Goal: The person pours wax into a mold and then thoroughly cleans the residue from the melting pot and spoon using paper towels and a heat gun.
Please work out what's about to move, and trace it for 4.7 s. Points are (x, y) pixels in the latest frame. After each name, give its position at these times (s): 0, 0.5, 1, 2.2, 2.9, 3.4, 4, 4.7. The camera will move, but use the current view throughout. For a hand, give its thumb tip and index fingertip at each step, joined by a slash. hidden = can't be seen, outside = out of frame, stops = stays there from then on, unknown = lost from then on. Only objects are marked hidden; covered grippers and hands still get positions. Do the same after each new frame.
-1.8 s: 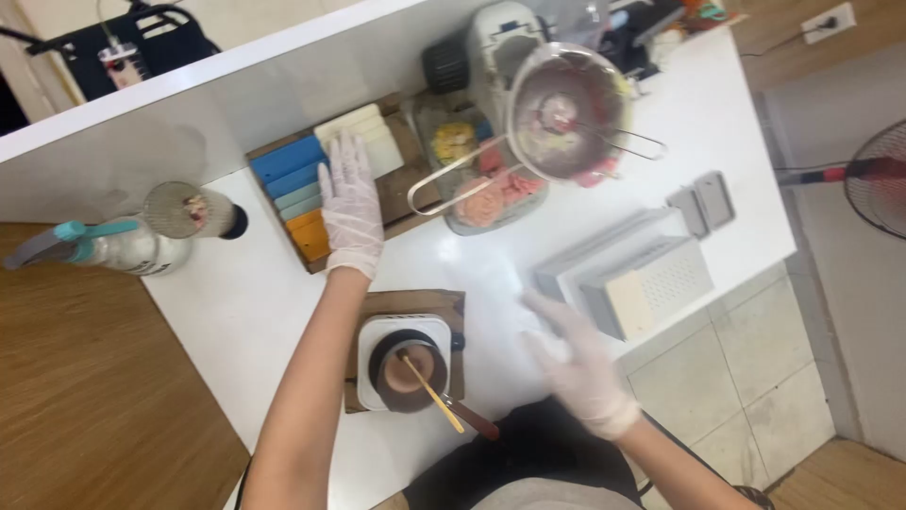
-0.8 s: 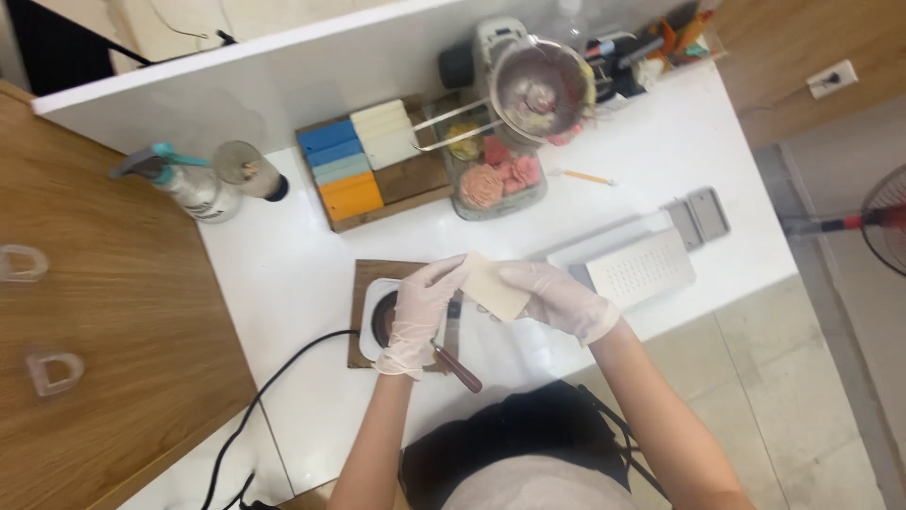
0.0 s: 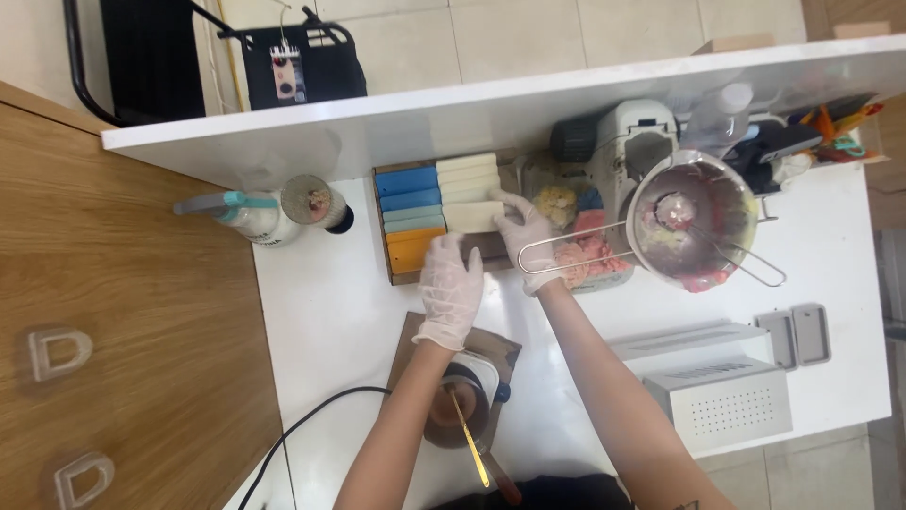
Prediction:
cream wax tablet: (473, 217) (472, 207) (464, 194) stops
left hand: (476, 252)/(459, 235) (492, 250)/(474, 222) (489, 255)/(469, 225) (486, 328)/(461, 314) outside outside outside outside
right hand: (497, 218)/(497, 193) (504, 210)/(510, 185) (462, 179)/(454, 145) (499, 312)/(504, 271) (542, 427)/(545, 386) (617, 470)/(613, 431) (667, 479)/(632, 448) outside/(471, 493)

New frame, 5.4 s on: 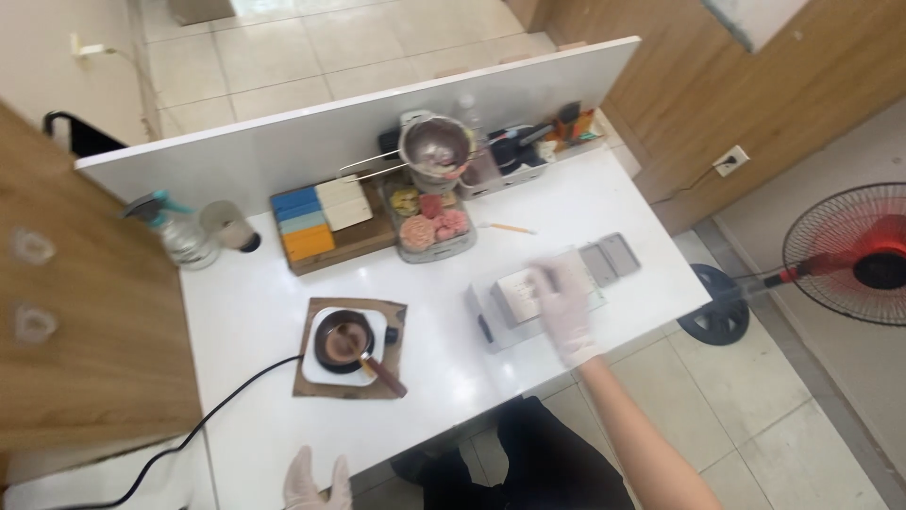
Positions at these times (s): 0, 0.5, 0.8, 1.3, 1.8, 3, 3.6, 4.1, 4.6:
gray rectangular silicone mold: (599, 264) (599, 264) (599, 264) (605, 240) (544, 301) (531, 287) stops
gold spoon: (360, 360) (360, 360) (360, 360) (360, 360) (360, 360) (340, 320) stops
left hand: (338, 463)/(300, 452) (377, 385)/(340, 381) (412, 369)/(382, 361) (403, 369)/(361, 367) (379, 389)/(338, 395) (369, 376)/(390, 385) stops
right hand: (533, 274)/(529, 264) (606, 289)/(596, 299) (600, 307)/(592, 311) (633, 213)/(623, 206) (538, 273)/(529, 269) (344, 316)/(341, 310) (355, 313)/(350, 309) stops

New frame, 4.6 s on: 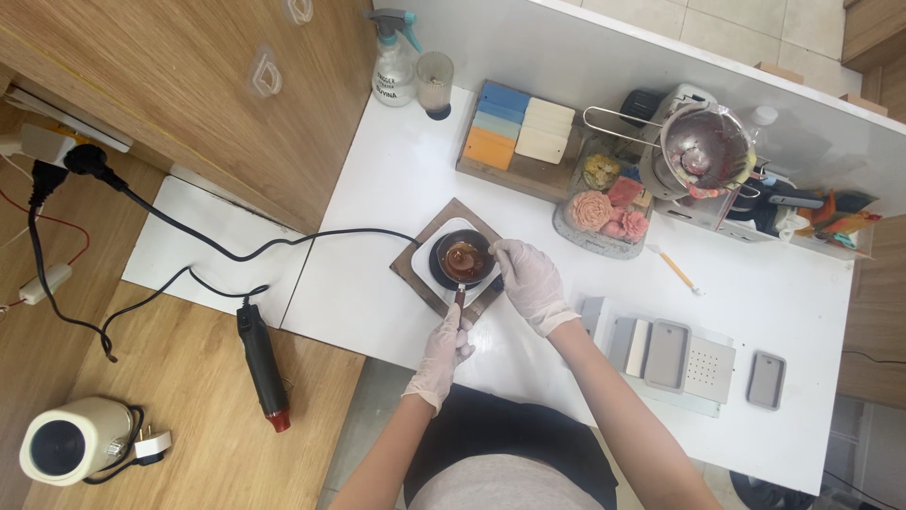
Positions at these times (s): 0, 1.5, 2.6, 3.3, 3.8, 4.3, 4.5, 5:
left hand: (453, 306)/(464, 329) (452, 307)/(465, 329) (453, 307)/(464, 330) (443, 307)/(451, 331) stops
right hand: (499, 256)/(496, 250) (503, 248)/(497, 245) (502, 243)/(492, 247) (507, 237)/(499, 242) (502, 237)/(493, 242) (492, 244)/(485, 250) (496, 239)/(487, 245) (501, 227)/(494, 234)

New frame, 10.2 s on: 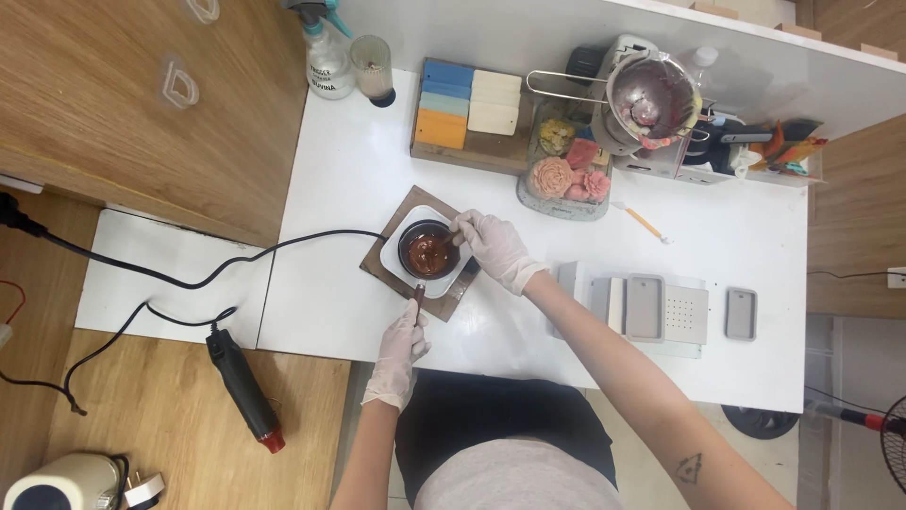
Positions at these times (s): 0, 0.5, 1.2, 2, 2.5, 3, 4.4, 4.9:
small saucepan with wooden handle: (429, 249) (431, 251) (434, 251) (434, 252) (432, 253) (435, 252) (395, 243) (329, 328)
gold spoon: (452, 237) (434, 247) (424, 255) (424, 265) (426, 261) (429, 261) (378, 435) (378, 435)
steel melting bowl with wire handle: (653, 98) (653, 98) (653, 98) (653, 98) (653, 98) (653, 98) (653, 98) (659, 125)
left hand: (413, 303)/(423, 326) (415, 302)/(426, 325) (417, 302)/(427, 324) (416, 302)/(427, 325) (418, 303)/(428, 326) (418, 304)/(429, 327) (385, 313)/(405, 326) (351, 413)/(383, 413)
right hand: (463, 224)/(457, 230) (465, 238)/(459, 233) (469, 230)/(462, 236) (476, 236)/(469, 242) (471, 233)/(465, 240) (467, 238)/(461, 244) (556, 128)/(540, 127) (626, 98)/(605, 108)

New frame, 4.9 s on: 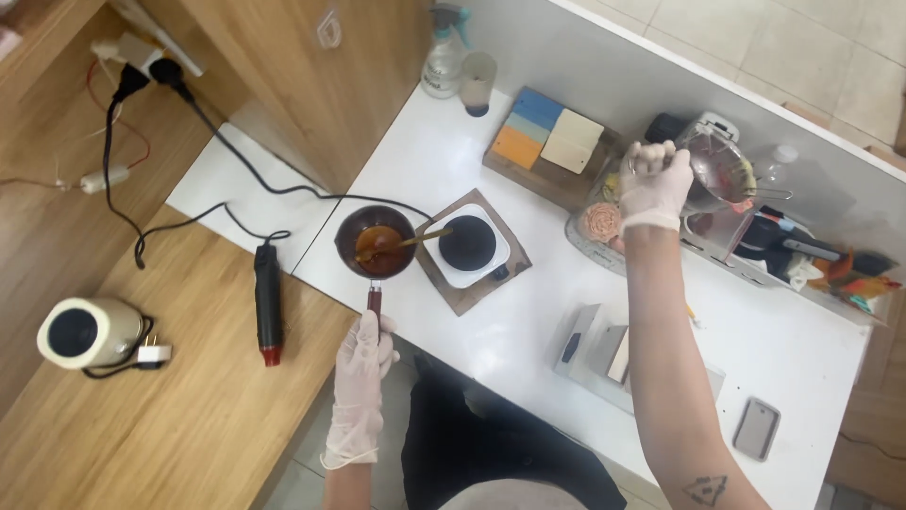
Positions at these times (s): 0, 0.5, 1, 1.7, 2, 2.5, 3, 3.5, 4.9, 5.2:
small saucepan with wooden handle: (377, 242) (341, 259) (361, 254) (412, 249) (424, 252) (559, 280) (668, 324) (676, 341) stops
gold spoon: (408, 242) (408, 242) (408, 242) (408, 242) (408, 242) (408, 242) (777, 368) (821, 382) (789, 373) (791, 374)
steel melting bowl with wire handle: (712, 170) (509, 231) (476, 234) (474, 236) (479, 236) stops
left hand: (367, 318)/(392, 332) (339, 342)/(371, 352) (354, 335)/(385, 347) (396, 328)/(422, 343) (408, 331)/(433, 346) (532, 355)/(547, 375) (626, 385)/(629, 407) (630, 393)/(618, 404) (659, 408)/(632, 401) (663, 411)/(634, 399)
right hand: (691, 151)/(669, 152) (506, 267)/(502, 295) (473, 272)/(471, 297) (476, 276)/(472, 308) (494, 296)/(478, 306) (638, 390)/(662, 335) (728, 373)/(725, 342) (764, 378)/(739, 361) (761, 354)/(733, 350) (763, 355)/(735, 350)

